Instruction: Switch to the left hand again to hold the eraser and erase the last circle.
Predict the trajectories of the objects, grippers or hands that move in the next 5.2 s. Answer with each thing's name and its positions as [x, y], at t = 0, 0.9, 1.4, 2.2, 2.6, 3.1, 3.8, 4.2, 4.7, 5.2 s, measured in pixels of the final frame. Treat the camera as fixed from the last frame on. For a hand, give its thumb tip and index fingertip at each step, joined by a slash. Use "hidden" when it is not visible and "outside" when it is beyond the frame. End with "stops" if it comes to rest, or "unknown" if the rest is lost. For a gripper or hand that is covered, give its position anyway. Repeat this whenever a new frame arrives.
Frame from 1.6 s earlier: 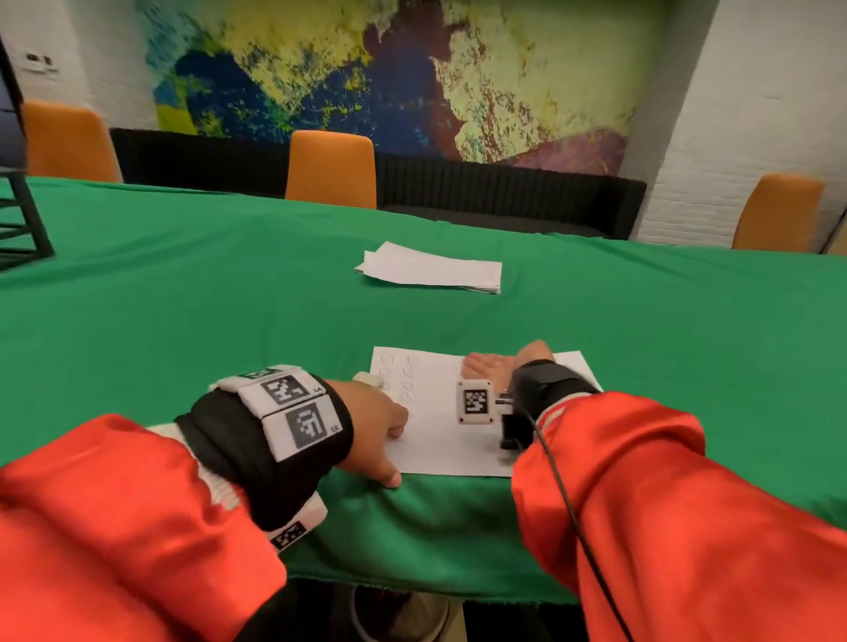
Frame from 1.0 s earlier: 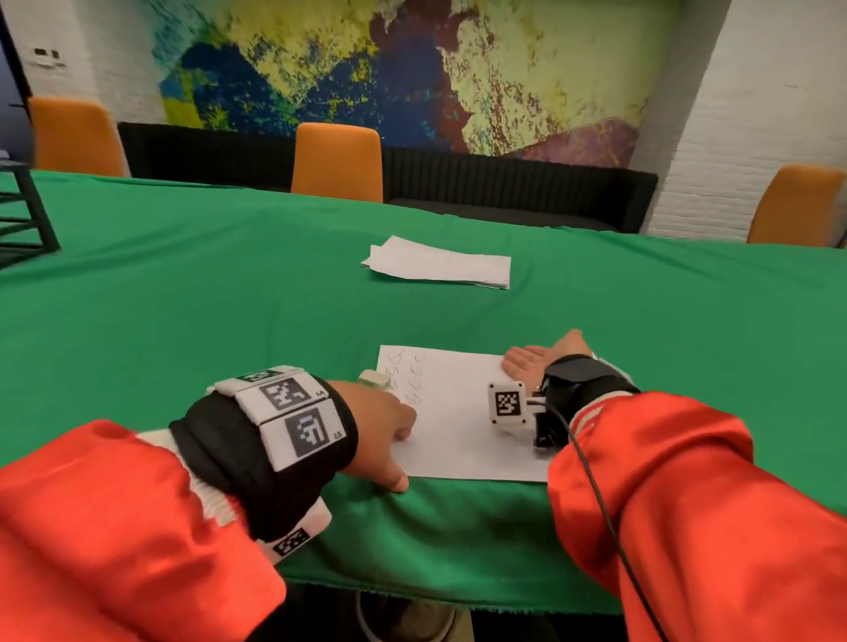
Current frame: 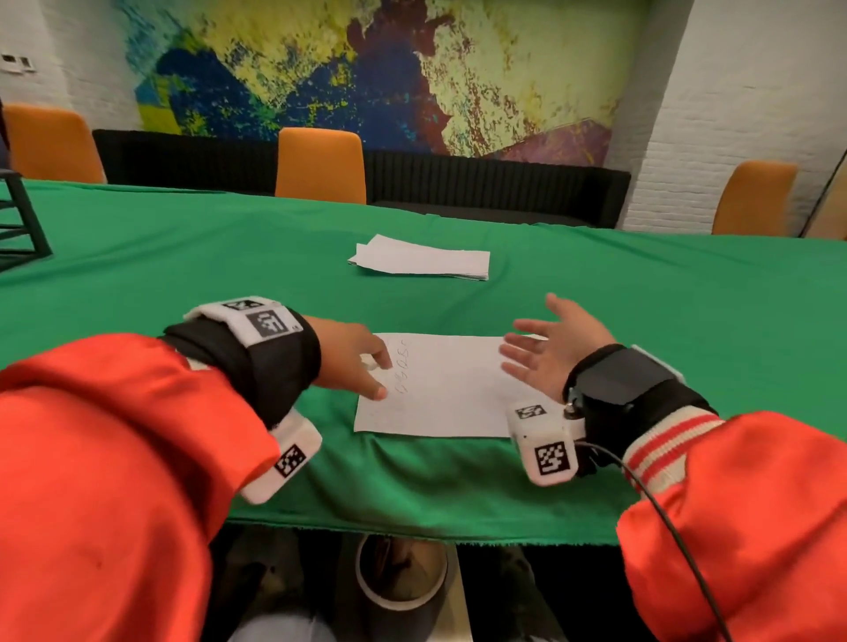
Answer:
small white eraser: [369, 360] [401, 325] [423, 345] [460, 355] [441, 371] [435, 383] [443, 372] [441, 379] [448, 373] [444, 386]
left hand: [388, 397]/[389, 367] [401, 338]/[393, 322] [400, 377]/[398, 346] [427, 404]/[440, 349] [423, 417]/[438, 356] [423, 418]/[448, 358] [423, 418]/[440, 354] stops
right hand: [542, 300]/[508, 324] [385, 307]/[396, 309] [420, 337]/[419, 340] [452, 349]/[461, 354] [429, 372]/[438, 368] [420, 384]/[434, 387] [430, 373]/[443, 379] [431, 381]/[440, 385] [435, 378]/[444, 376] [435, 388]/[443, 385]

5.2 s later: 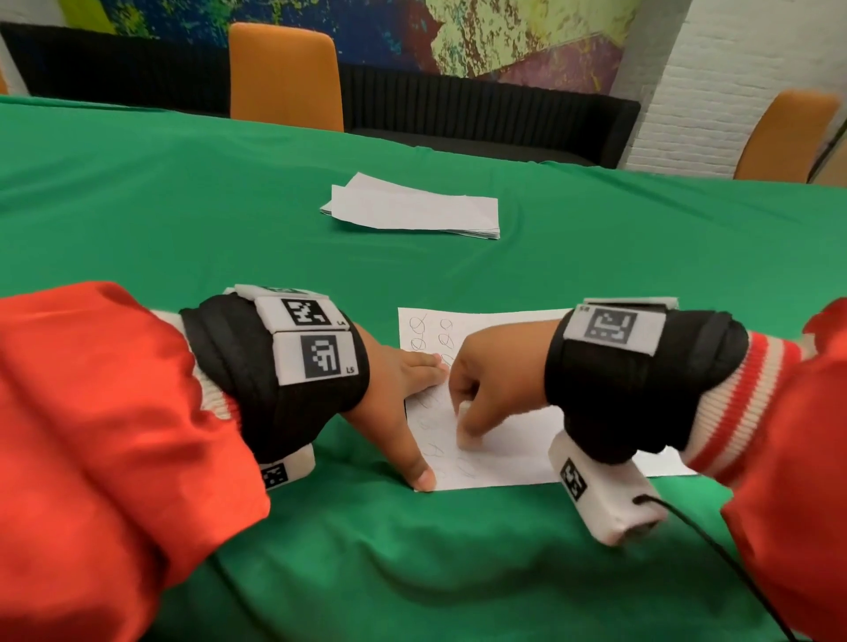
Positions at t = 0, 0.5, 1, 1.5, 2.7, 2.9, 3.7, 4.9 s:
small white eraser: [464, 428] [464, 432] [476, 416] [454, 454] [473, 461] [482, 442] [488, 446] [471, 396]
left hand: [431, 481]/[449, 364] [432, 482]/[451, 365] [434, 475]/[450, 359] [433, 479]/[454, 366] [431, 478]/[447, 360] [431, 479]/[445, 358] [430, 477]/[444, 356] [428, 454]/[463, 343]
right hand: [452, 431]/[464, 423] [454, 435]/[462, 431] [456, 432]/[469, 422] [441, 462]/[456, 455] [458, 469]/[471, 464] [463, 453]/[475, 448] [472, 457]/[486, 454] [459, 399]/[466, 395]

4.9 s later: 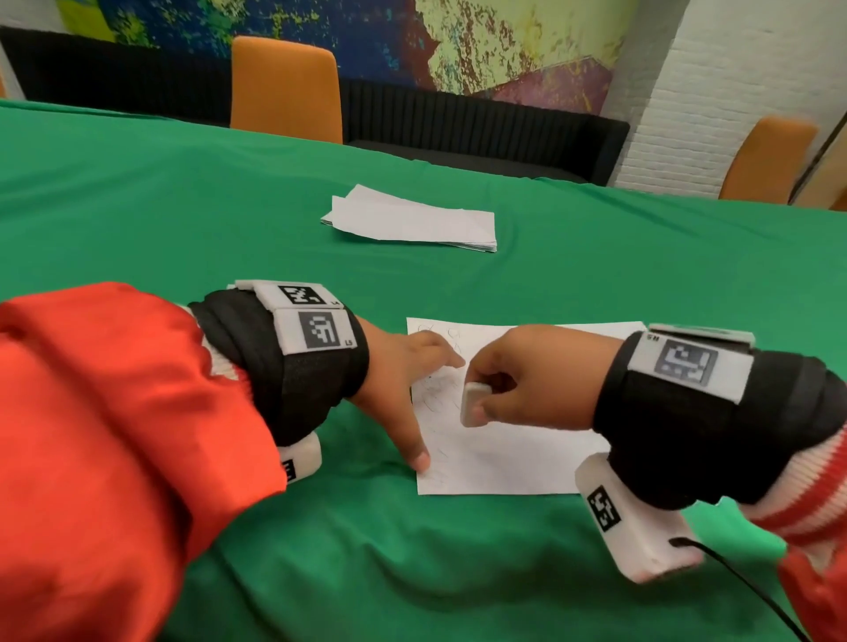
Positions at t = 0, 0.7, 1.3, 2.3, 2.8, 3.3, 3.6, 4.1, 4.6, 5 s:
small white eraser: [474, 404] [431, 404] [429, 442] [443, 444] [439, 440] [433, 442] [434, 445] [439, 455] [450, 460] [450, 441]
left hand: [431, 460]/[464, 353] [426, 467]/[449, 373] [424, 475]/[450, 387] [418, 479]/[441, 366] [418, 475]/[442, 368] [417, 475]/[437, 369] [417, 480]/[439, 371] [418, 475]/[439, 362] [411, 479]/[441, 363] [412, 483]/[441, 364]
right hand: [462, 406]/[468, 403] [423, 397]/[427, 396] [420, 434]/[440, 439] [437, 442]/[437, 441] [427, 443]/[432, 444] [424, 436]/[443, 446] [420, 448]/[425, 445] [425, 448]/[437, 455] [433, 459]/[441, 452] [435, 448]/[443, 437]

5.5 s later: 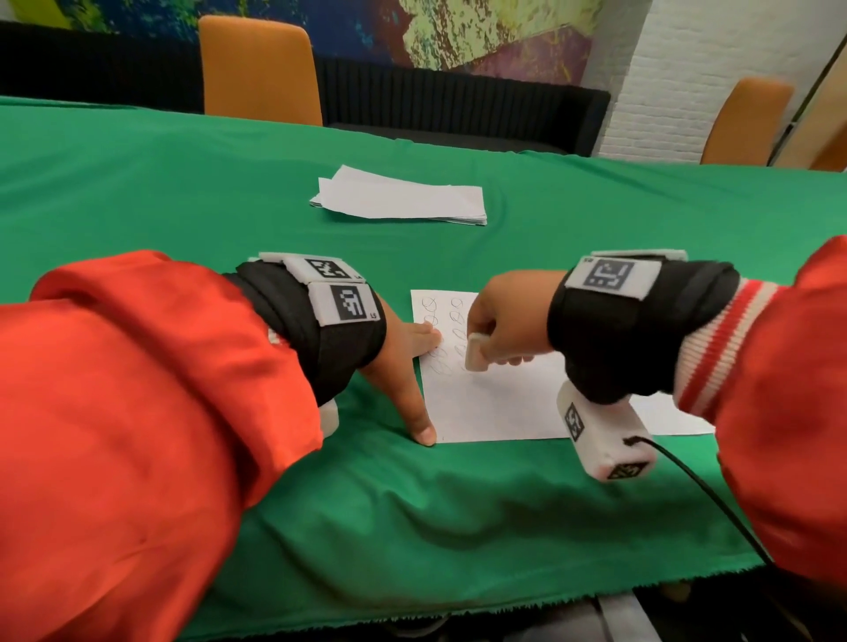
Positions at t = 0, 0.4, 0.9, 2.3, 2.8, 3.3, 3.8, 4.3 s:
small white eraser: [475, 352] [463, 372] [456, 409] [465, 334] [439, 358] [438, 363] [439, 375] [447, 377]
left hand: [430, 431]/[439, 324] [440, 421]/[435, 324] [441, 425]/[441, 331] [424, 393]/[433, 318] [433, 404]/[435, 328] stops
right hand: [471, 351]/[472, 357] [460, 374]/[464, 384] [444, 412]/[468, 409] [458, 333]/[455, 330] [430, 345]/[450, 352] [428, 351]/[453, 355] [430, 368]/[449, 368] [443, 372]/[461, 372]

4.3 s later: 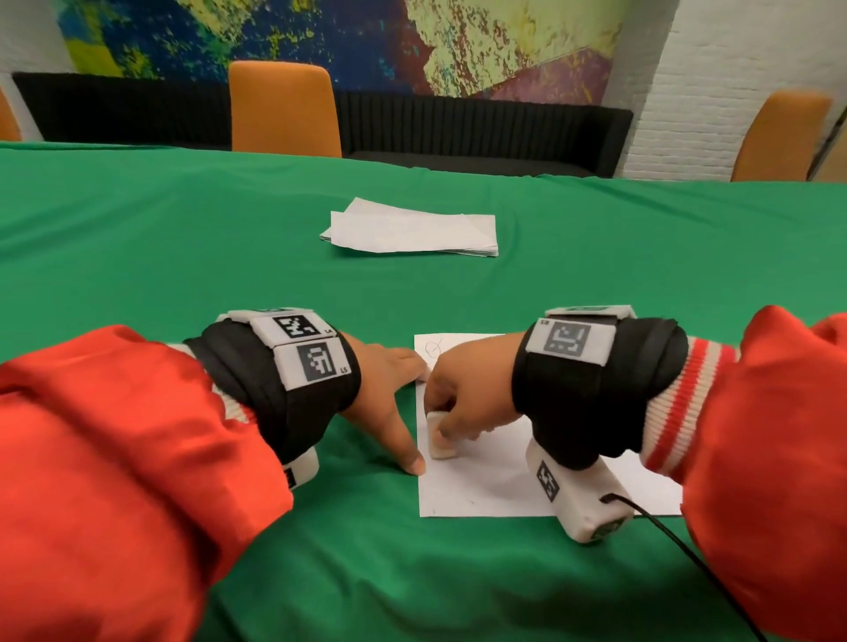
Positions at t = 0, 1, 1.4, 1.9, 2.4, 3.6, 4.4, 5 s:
small white eraser: [439, 434] [447, 414] [451, 424] [438, 420] [429, 429] [458, 400] [474, 417] [471, 424]
right hand: [435, 429]/[454, 430] [442, 410]/[465, 417] [449, 417]/[466, 426] [435, 411]/[457, 415] [425, 418]/[444, 424] [453, 398]/[467, 407] [469, 416]/[489, 420] [468, 420]/[485, 424]

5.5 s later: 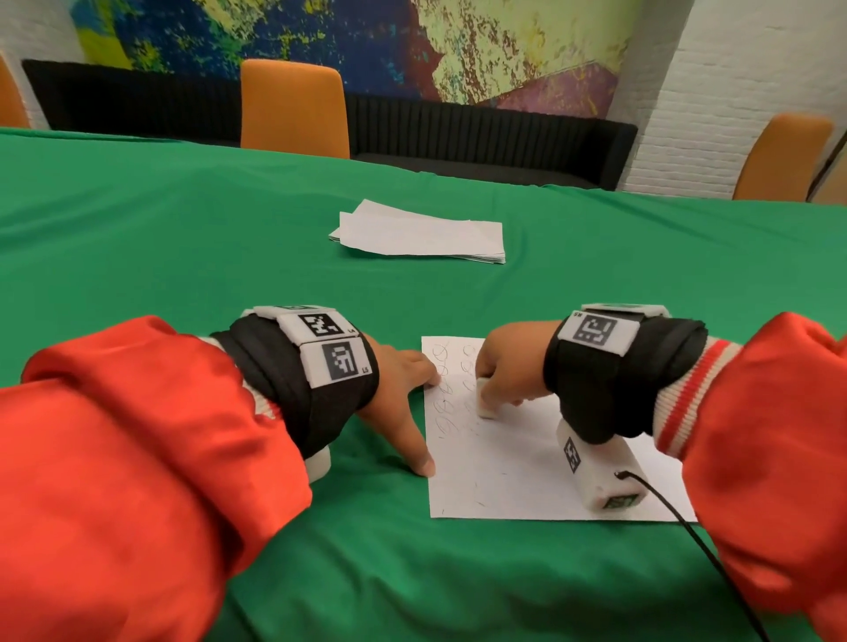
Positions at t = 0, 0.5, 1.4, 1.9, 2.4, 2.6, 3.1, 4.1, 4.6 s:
small white eraser: [486, 398] [466, 411] [482, 431] [470, 403] [494, 431] [489, 432] [461, 400] [436, 402] [443, 417]
left hand: [433, 467]/[437, 373] [434, 467]/[436, 374] [434, 467]/[437, 373] [434, 468]/[436, 374] [434, 467]/[437, 373] [434, 467]/[438, 375] [435, 466]/[437, 374] [438, 460]/[457, 373] [437, 461]/[454, 373]
right hand: [480, 398]/[497, 407] [458, 417]/[473, 413] [472, 427]/[486, 427] [465, 409]/[476, 406] [480, 423]/[493, 421] [477, 428]/[490, 429] [456, 405]/[465, 411] [435, 402]/[436, 409] [439, 418]/[449, 420]

